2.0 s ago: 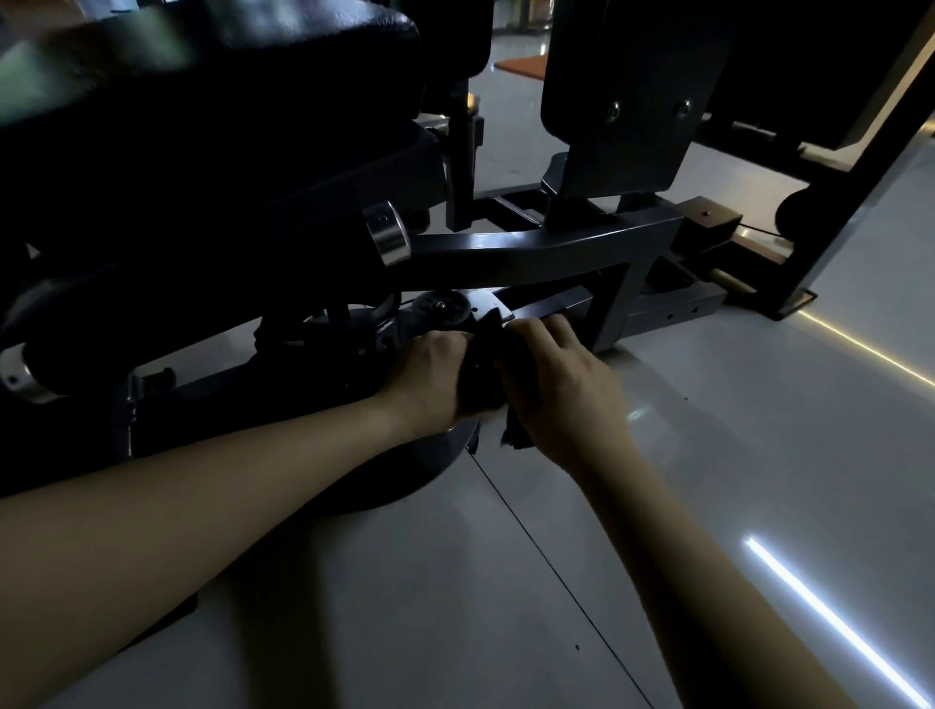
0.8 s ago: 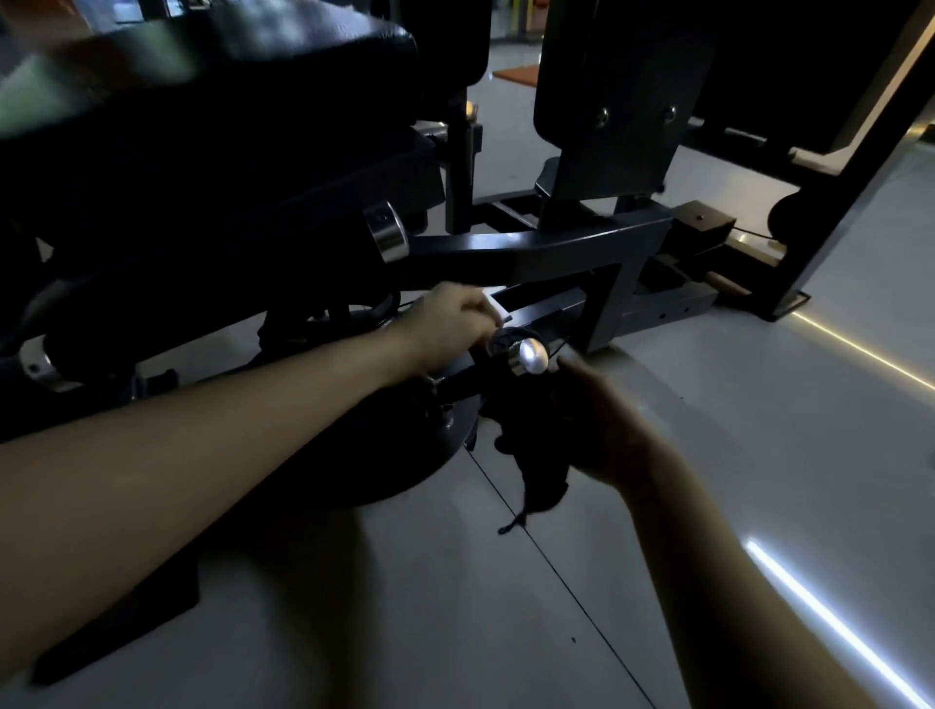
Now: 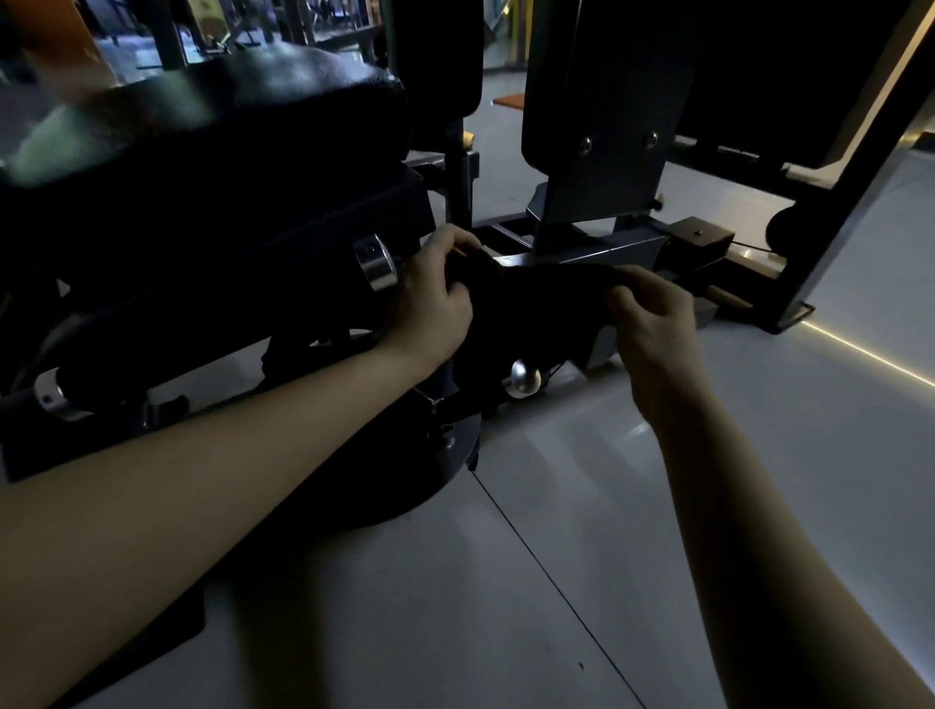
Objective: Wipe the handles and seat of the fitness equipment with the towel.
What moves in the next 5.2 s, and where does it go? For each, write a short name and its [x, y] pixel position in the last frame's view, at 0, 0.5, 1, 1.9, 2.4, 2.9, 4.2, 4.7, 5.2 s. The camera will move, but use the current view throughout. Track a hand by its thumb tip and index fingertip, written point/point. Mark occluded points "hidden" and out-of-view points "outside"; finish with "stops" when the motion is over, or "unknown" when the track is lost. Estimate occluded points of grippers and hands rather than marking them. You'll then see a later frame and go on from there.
dark red towel: [533, 311] [491, 449] [514, 432] [496, 443] [478, 439] [483, 428] [523, 412] [487, 442] [497, 409]
left hand: [456, 285]/[480, 254] [473, 421]/[481, 428] [519, 381]/[527, 381] [505, 334]/[513, 377] [517, 344]/[516, 381] [469, 369]/[466, 393] [519, 360]/[544, 372] [474, 363]/[494, 398] [482, 360]/[503, 372]
right hand: [610, 289]/[585, 271] [585, 400]/[540, 423] [578, 378]/[557, 378] [536, 336]/[517, 352] [539, 344]/[527, 340] [527, 349]/[501, 350] [512, 366]/[511, 378] [521, 345]/[510, 369] [508, 354]/[503, 375]

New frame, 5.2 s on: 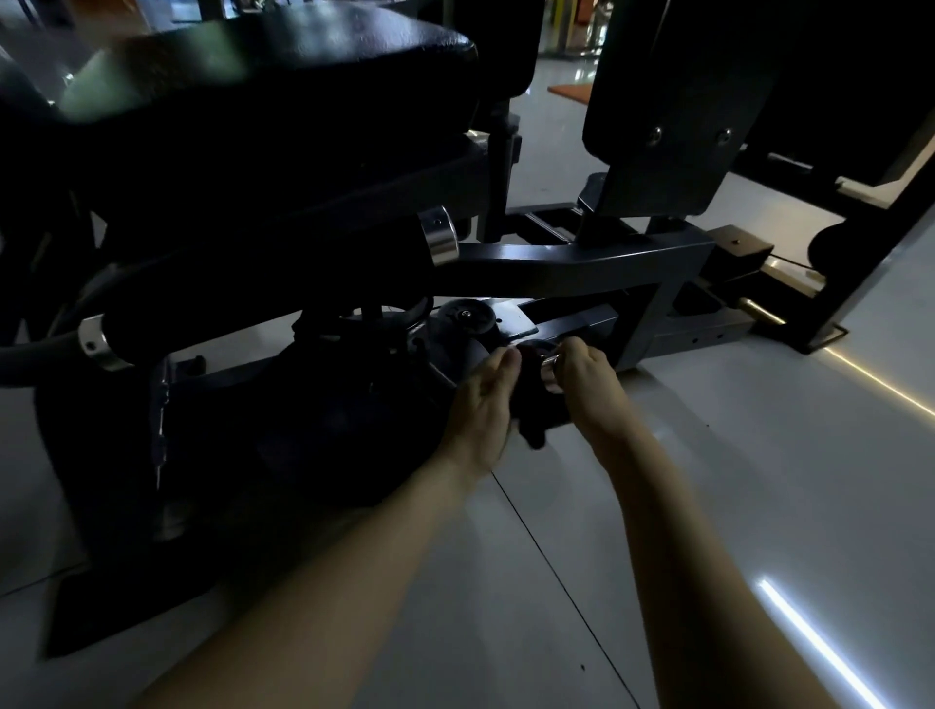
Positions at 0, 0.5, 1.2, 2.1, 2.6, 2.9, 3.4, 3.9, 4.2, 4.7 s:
dark red towel: [532, 402] [520, 417] [480, 425] [610, 323] [512, 436] [478, 434] [527, 426] [465, 445] [491, 446] [533, 388]
left hand: [521, 350]/[541, 365] [507, 364]/[510, 394] [443, 392]/[447, 396] [596, 279]/[617, 278] [483, 381]/[489, 378] [488, 384]/[486, 385] [487, 384]/[479, 386] [486, 376]/[483, 385] [490, 417]/[463, 433] [568, 385]/[529, 357]
right hand: [549, 347]/[543, 368] [559, 357]/[548, 376] [555, 334]/[521, 359] [600, 340]/[605, 258] [544, 389]/[519, 389] [519, 396]/[508, 398] [557, 391]/[548, 386] [487, 421]/[480, 419] [505, 423]/[492, 414] [581, 320]/[535, 344]

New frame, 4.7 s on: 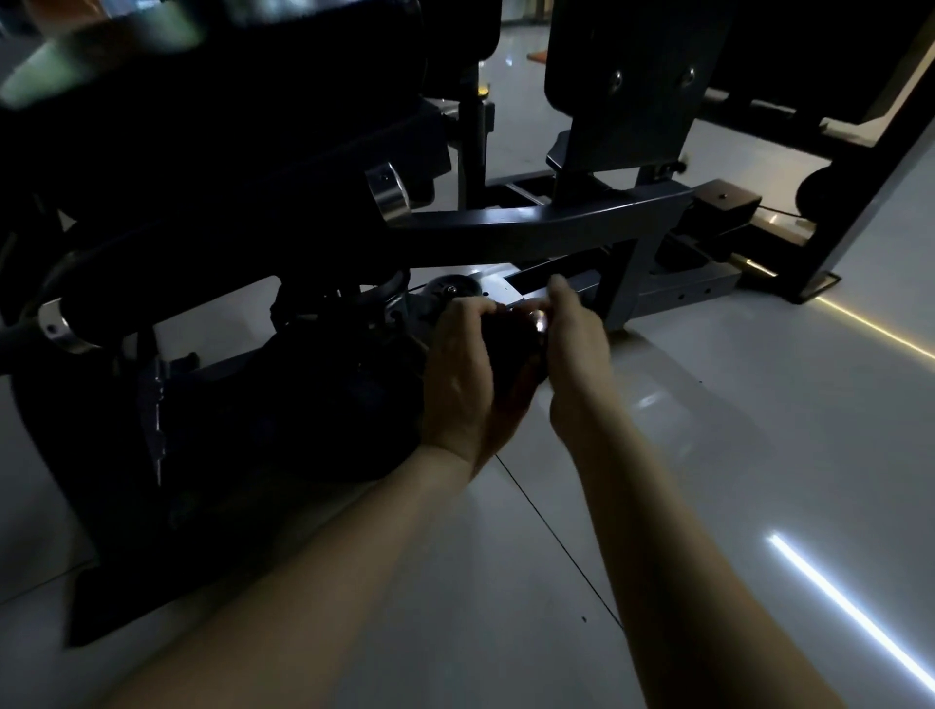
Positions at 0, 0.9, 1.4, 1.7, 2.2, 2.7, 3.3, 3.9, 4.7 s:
dark red towel: [508, 348] [480, 377] [464, 379] [471, 371] [459, 339] [473, 345] [458, 374] [540, 361] [490, 374]
left hand: [542, 341]/[503, 318] [485, 376]/[465, 349] [488, 373]/[456, 352] [483, 359]/[458, 367] [454, 349]/[448, 329] [494, 319]/[508, 337] [459, 364]/[451, 342] [540, 285]/[543, 267] [493, 402]/[463, 352]
right hand: [550, 276]/[508, 305] [530, 292]/[508, 328] [532, 297]/[508, 322] [528, 293]/[513, 322] [525, 291]/[512, 322] [529, 285]/[514, 311] [525, 294]/[512, 324] [584, 285]/[513, 289] [558, 307]/[502, 341]

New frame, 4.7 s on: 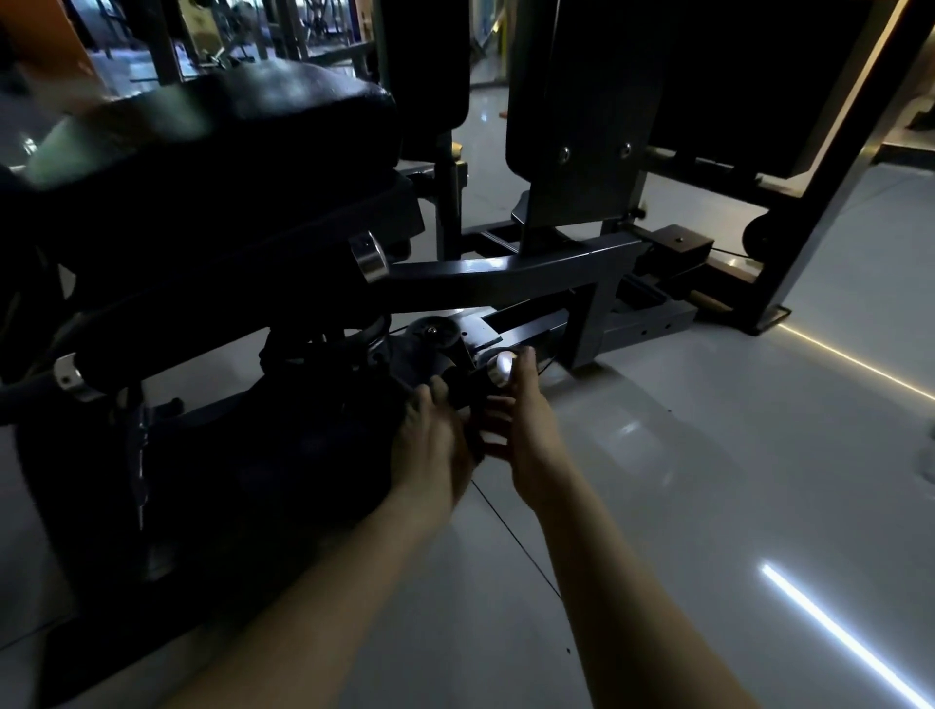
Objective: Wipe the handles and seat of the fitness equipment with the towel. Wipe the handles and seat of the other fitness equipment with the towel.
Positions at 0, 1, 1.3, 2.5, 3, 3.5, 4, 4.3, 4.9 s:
dark red towel: [467, 409] [530, 386] [548, 332] hidden hidden hidden hidden hidden hidden
left hand: [471, 436]/[442, 390] [493, 336]/[520, 323] [487, 311]/[504, 332] unknown
right hand: [523, 347]/[475, 378] [546, 355]/[549, 356] [512, 315]/[504, 306] unknown

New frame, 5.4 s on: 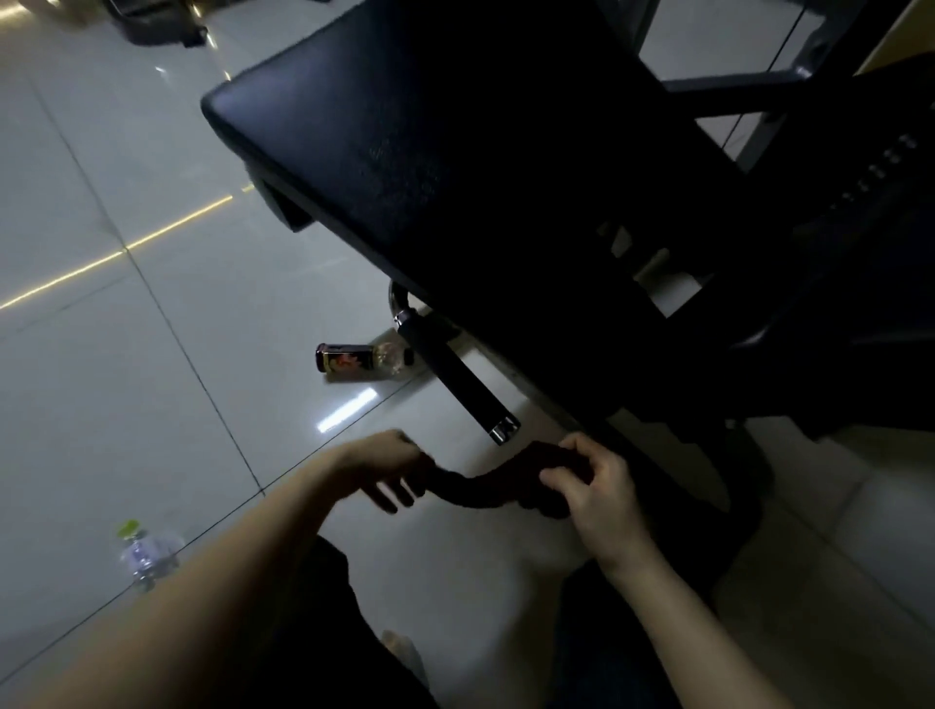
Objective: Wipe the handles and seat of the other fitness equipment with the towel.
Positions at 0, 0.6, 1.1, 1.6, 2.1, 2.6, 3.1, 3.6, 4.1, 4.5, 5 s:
dark red towel: [508, 481] [476, 448] [469, 450] [462, 445] [480, 456] [457, 435] [449, 436] [453, 475] [429, 417] [452, 432] [461, 409]
left hand: [429, 470]/[430, 481] [451, 366]/[460, 379] [455, 368]/[468, 377] [455, 369]/[467, 383] [451, 372]/[462, 382] [455, 368]/[466, 385] [456, 366]/[457, 385] [457, 370]/[458, 381] [413, 365]/[442, 381] [455, 386]/[457, 381] [468, 382]/[476, 389]
right hand: [541, 468]/[547, 471] [529, 444]/[516, 430] [507, 443]/[514, 421] [488, 427]/[505, 401] [539, 447]/[525, 448] [490, 426]/[502, 393] [492, 424]/[488, 387] [492, 388]/[484, 398] [447, 414]/[434, 400] [453, 393]/[475, 378] [480, 425]/[483, 384]

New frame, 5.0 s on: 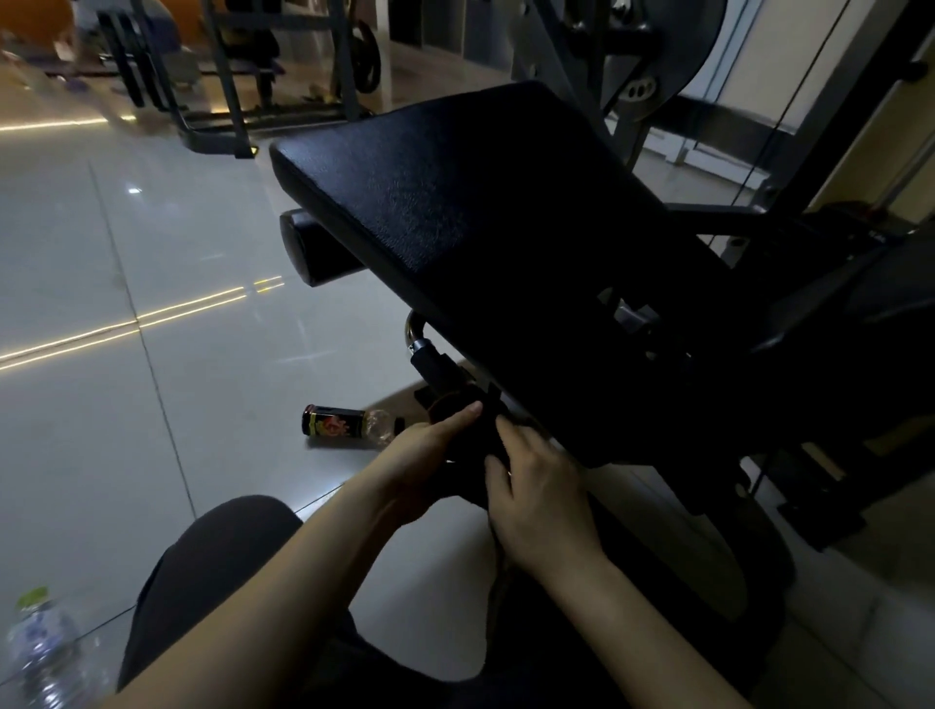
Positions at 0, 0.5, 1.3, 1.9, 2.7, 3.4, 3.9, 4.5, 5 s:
dark red towel: [470, 439] [452, 452] [428, 394] [432, 389] [430, 360] [423, 355] [441, 373] [459, 408] [402, 359]
left hand: [481, 409]/[485, 425] [444, 377]/[446, 395] [401, 385]/[414, 389] [376, 368]/[365, 380] [405, 353]/[447, 372] [453, 349]/[426, 354] [467, 384]/[465, 428] [440, 345]/[442, 359] [348, 296]/[377, 330]
right hand: [492, 452]/[495, 415] [449, 379]/[463, 401] [442, 359]/[446, 374] [456, 392]/[457, 377] [513, 310]/[512, 317] [517, 307]/[513, 319] [516, 310]/[514, 316] [515, 314]/[513, 320] [517, 320]/[514, 324]

